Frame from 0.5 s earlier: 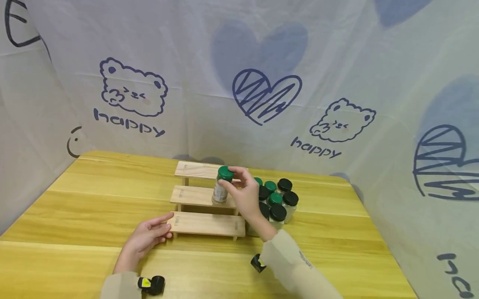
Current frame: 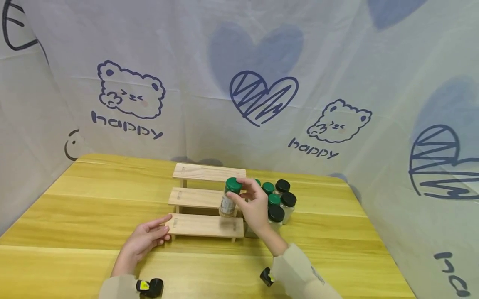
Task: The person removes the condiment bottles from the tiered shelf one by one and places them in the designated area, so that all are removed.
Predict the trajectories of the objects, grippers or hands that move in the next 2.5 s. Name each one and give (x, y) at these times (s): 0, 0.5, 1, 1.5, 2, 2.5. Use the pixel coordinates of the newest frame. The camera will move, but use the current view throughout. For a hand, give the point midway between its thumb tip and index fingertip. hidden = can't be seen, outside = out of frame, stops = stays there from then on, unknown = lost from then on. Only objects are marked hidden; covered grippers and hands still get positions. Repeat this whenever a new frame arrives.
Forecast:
green-capped spice bottle: (231, 197) (239, 210) (252, 222) (270, 229) (288, 230) (292, 223)
right hand: (231, 185) (240, 198) (253, 209) (271, 217) (287, 218) (291, 214)

